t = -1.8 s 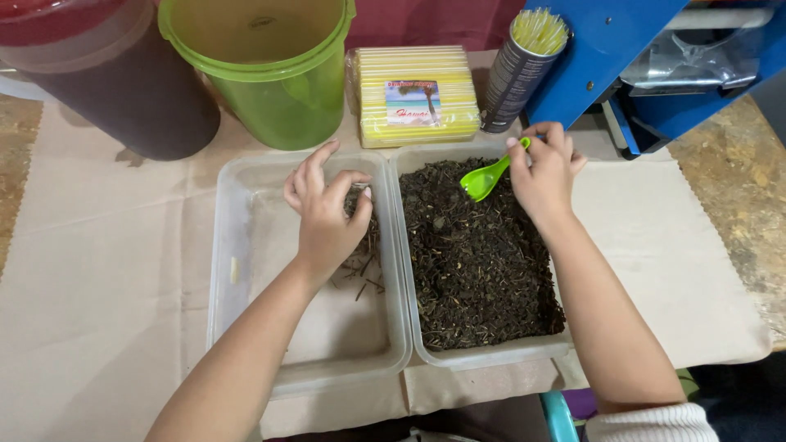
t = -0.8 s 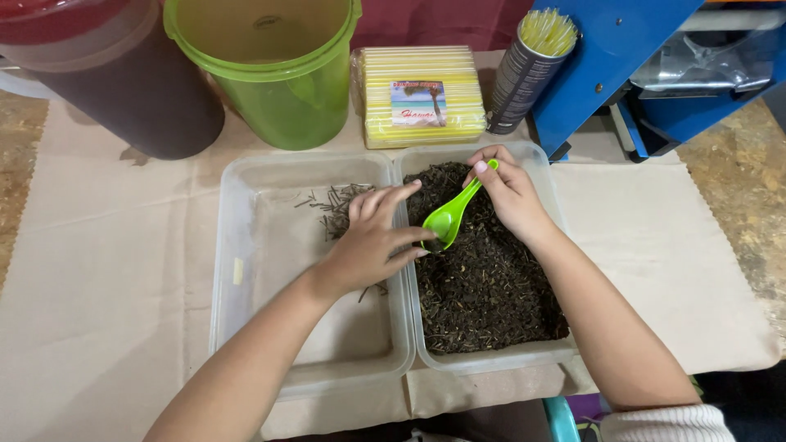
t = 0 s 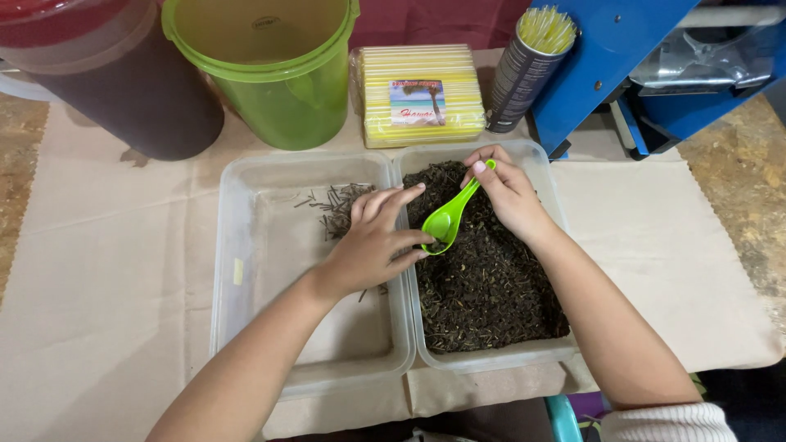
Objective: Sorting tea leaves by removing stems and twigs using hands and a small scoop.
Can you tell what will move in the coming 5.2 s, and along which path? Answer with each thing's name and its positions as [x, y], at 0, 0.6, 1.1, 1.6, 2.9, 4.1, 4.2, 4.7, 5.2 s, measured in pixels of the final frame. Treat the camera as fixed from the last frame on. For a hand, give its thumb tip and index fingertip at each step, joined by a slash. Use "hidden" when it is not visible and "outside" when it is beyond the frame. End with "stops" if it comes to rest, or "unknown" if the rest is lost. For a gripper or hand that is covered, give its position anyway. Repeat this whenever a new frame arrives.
green plastic scoop: [451, 215] [447, 217] [456, 199] [441, 181] [457, 215] [449, 210] [449, 193] [449, 202] [454, 217]
left hand: [428, 251]/[429, 241] [425, 255]/[422, 251] [419, 245]/[418, 244] [411, 231]/[409, 227] [416, 239]/[415, 210] [415, 237]/[405, 237] [413, 231]/[404, 234] [372, 200]/[359, 216] [376, 202]/[362, 213]
right hand: [477, 167]/[463, 182] [472, 171]/[458, 187] [482, 164]/[471, 172] [463, 182]/[468, 173] [466, 189]/[477, 188] [478, 170]/[471, 178] [481, 169]/[473, 167] [478, 180]/[470, 177] [469, 191]/[468, 190]

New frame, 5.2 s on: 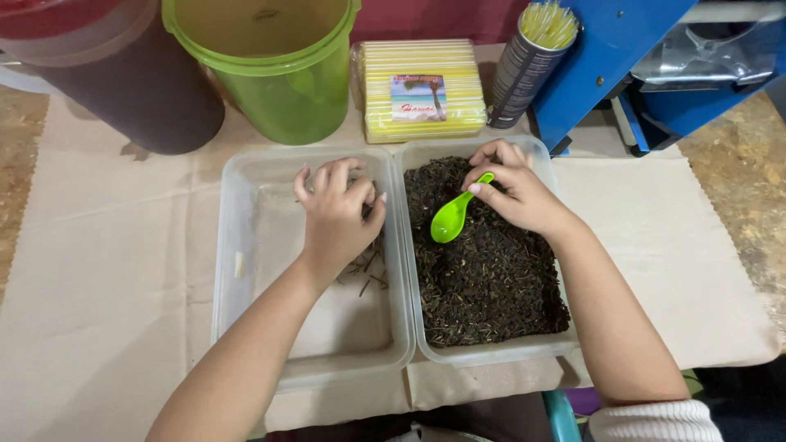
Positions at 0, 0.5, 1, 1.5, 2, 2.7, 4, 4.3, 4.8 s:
green plastic scoop: [454, 212] [456, 221] [458, 215] [457, 227] [456, 229] [459, 236] [458, 173] [442, 176] [455, 215]
left hand: [377, 198]/[363, 208] [378, 199]/[365, 210] [379, 200]/[366, 208] [382, 200]/[368, 208] [382, 204]/[369, 209] [392, 213]/[381, 210] [416, 220]/[405, 220] [361, 195]/[360, 192] [375, 201]/[370, 193]
right hand: [470, 187]/[469, 186] [465, 190]/[464, 189] [472, 187]/[470, 188] [458, 194]/[462, 196] [460, 195]/[464, 195] [461, 190]/[468, 197] [481, 163]/[478, 159] [455, 201]/[460, 179] [456, 194]/[476, 194]

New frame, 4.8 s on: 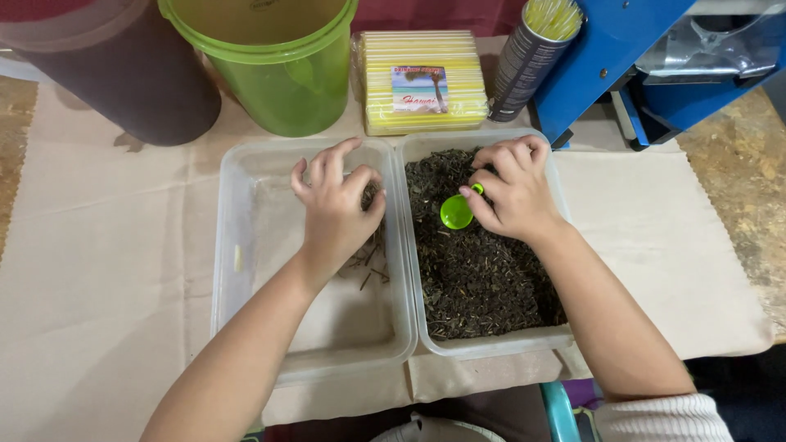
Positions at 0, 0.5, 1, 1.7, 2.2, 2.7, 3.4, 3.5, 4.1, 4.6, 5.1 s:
green plastic scoop: [459, 209] [460, 214] [458, 218] [460, 218] [461, 206] [459, 199] [472, 144] [477, 145] [462, 177] [449, 162] [463, 192]
left hand: [377, 194]/[372, 186] [379, 193]/[374, 187] [379, 193]/[375, 187] [381, 194]/[375, 188] [423, 236]/[433, 221] [429, 238]/[428, 234] [369, 194]/[357, 200] [373, 192]/[355, 200] [420, 228]/[413, 197] [419, 230]/[410, 191] [417, 230]/[409, 191]
right hand: [460, 187]/[480, 188] [461, 183]/[481, 186] [454, 190]/[472, 191] [463, 181]/[478, 186] [482, 157]/[484, 169] [485, 153]/[484, 163] [492, 151]/[495, 143] [494, 152]/[498, 147] [463, 184]/[473, 179] [451, 177]/[455, 169] [458, 182]/[465, 186]

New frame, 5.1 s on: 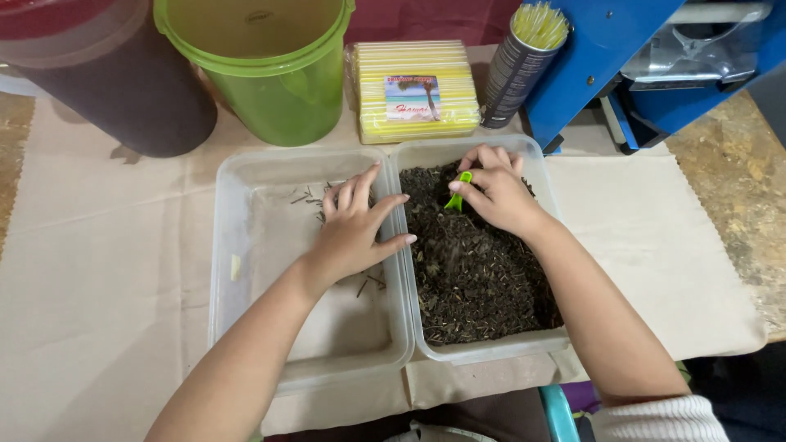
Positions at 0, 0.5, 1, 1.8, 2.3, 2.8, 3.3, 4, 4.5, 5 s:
green plastic scoop: [457, 198] [468, 192] [459, 172] [507, 159] [481, 178] [490, 161] [467, 158] [467, 198] [460, 209] [462, 209]
right hand: [452, 187]/[459, 191] [465, 173]/[471, 186] [459, 191]/[458, 170] [526, 147]/[538, 153] [484, 164]/[492, 171] [518, 137]/[505, 144] [484, 171]/[484, 157] [473, 173]/[478, 179] [458, 183]/[468, 187] [477, 159]/[470, 176]

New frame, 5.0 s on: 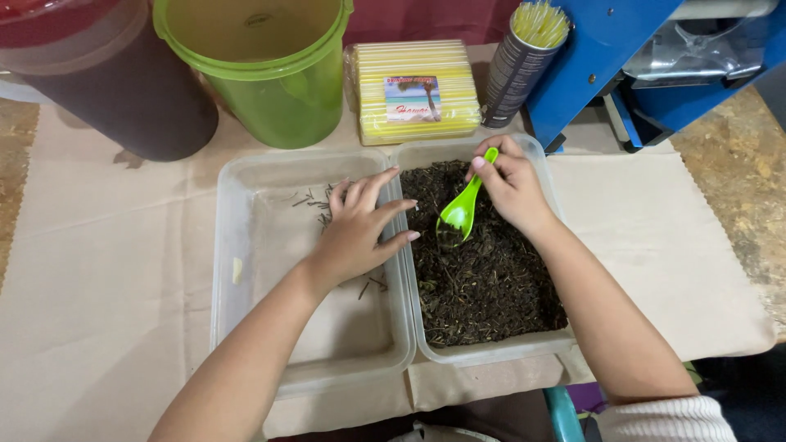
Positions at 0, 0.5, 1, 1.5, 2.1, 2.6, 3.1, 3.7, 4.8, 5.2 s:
green plastic scoop: [462, 210] [450, 229] [452, 229] [462, 211] [457, 210] [455, 205] [453, 208] [457, 195] [448, 225] [471, 189]
left hand: [415, 233]/[415, 204] [427, 243]/[420, 232] [421, 243]/[419, 241] [386, 216]/[383, 209] [391, 215]/[392, 206] [423, 240]/[429, 221] [446, 243]/[442, 232] [420, 212]/[417, 213] [408, 220]/[405, 202] [412, 231]/[409, 211]
right hand: [476, 159]/[469, 177] [450, 187]/[450, 204] [455, 180]/[453, 200] [477, 160]/[468, 178] [468, 166]/[466, 181] [477, 161]/[482, 178] [475, 165]/[482, 184] [482, 159]/[487, 174] [441, 194]/[453, 197] [475, 177]/[491, 170]

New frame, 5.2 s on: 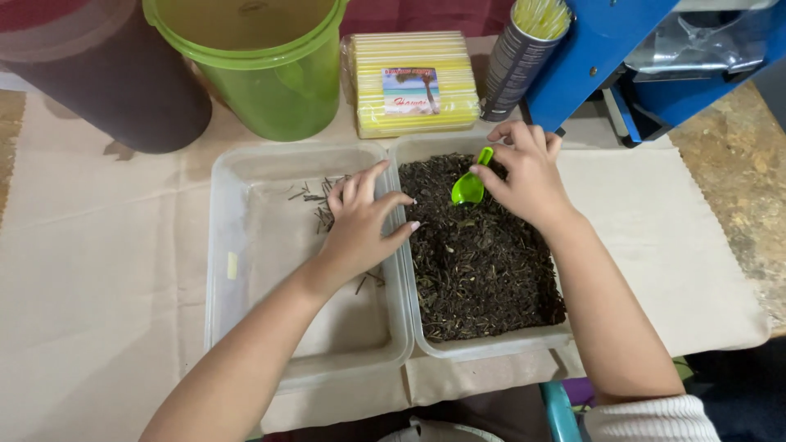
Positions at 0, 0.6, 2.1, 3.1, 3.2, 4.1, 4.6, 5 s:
green plastic scoop: [470, 183] [454, 242] [445, 253] [442, 254] [441, 249] [447, 214] [451, 210] [456, 205]
left hand: [412, 225]/[409, 204] [401, 215]/[405, 205] [403, 218]/[402, 205] [403, 214]/[405, 205] [406, 215]/[406, 204] [434, 251]/[434, 246] [426, 228]/[424, 226] [386, 195]/[382, 197]
right hand: [475, 170]/[491, 164] [451, 204]/[456, 206] [434, 236]/[440, 231] [430, 229]/[445, 222] [431, 219]/[446, 219] [454, 177]/[457, 180] [461, 171]/[461, 174] [467, 166]/[467, 170]

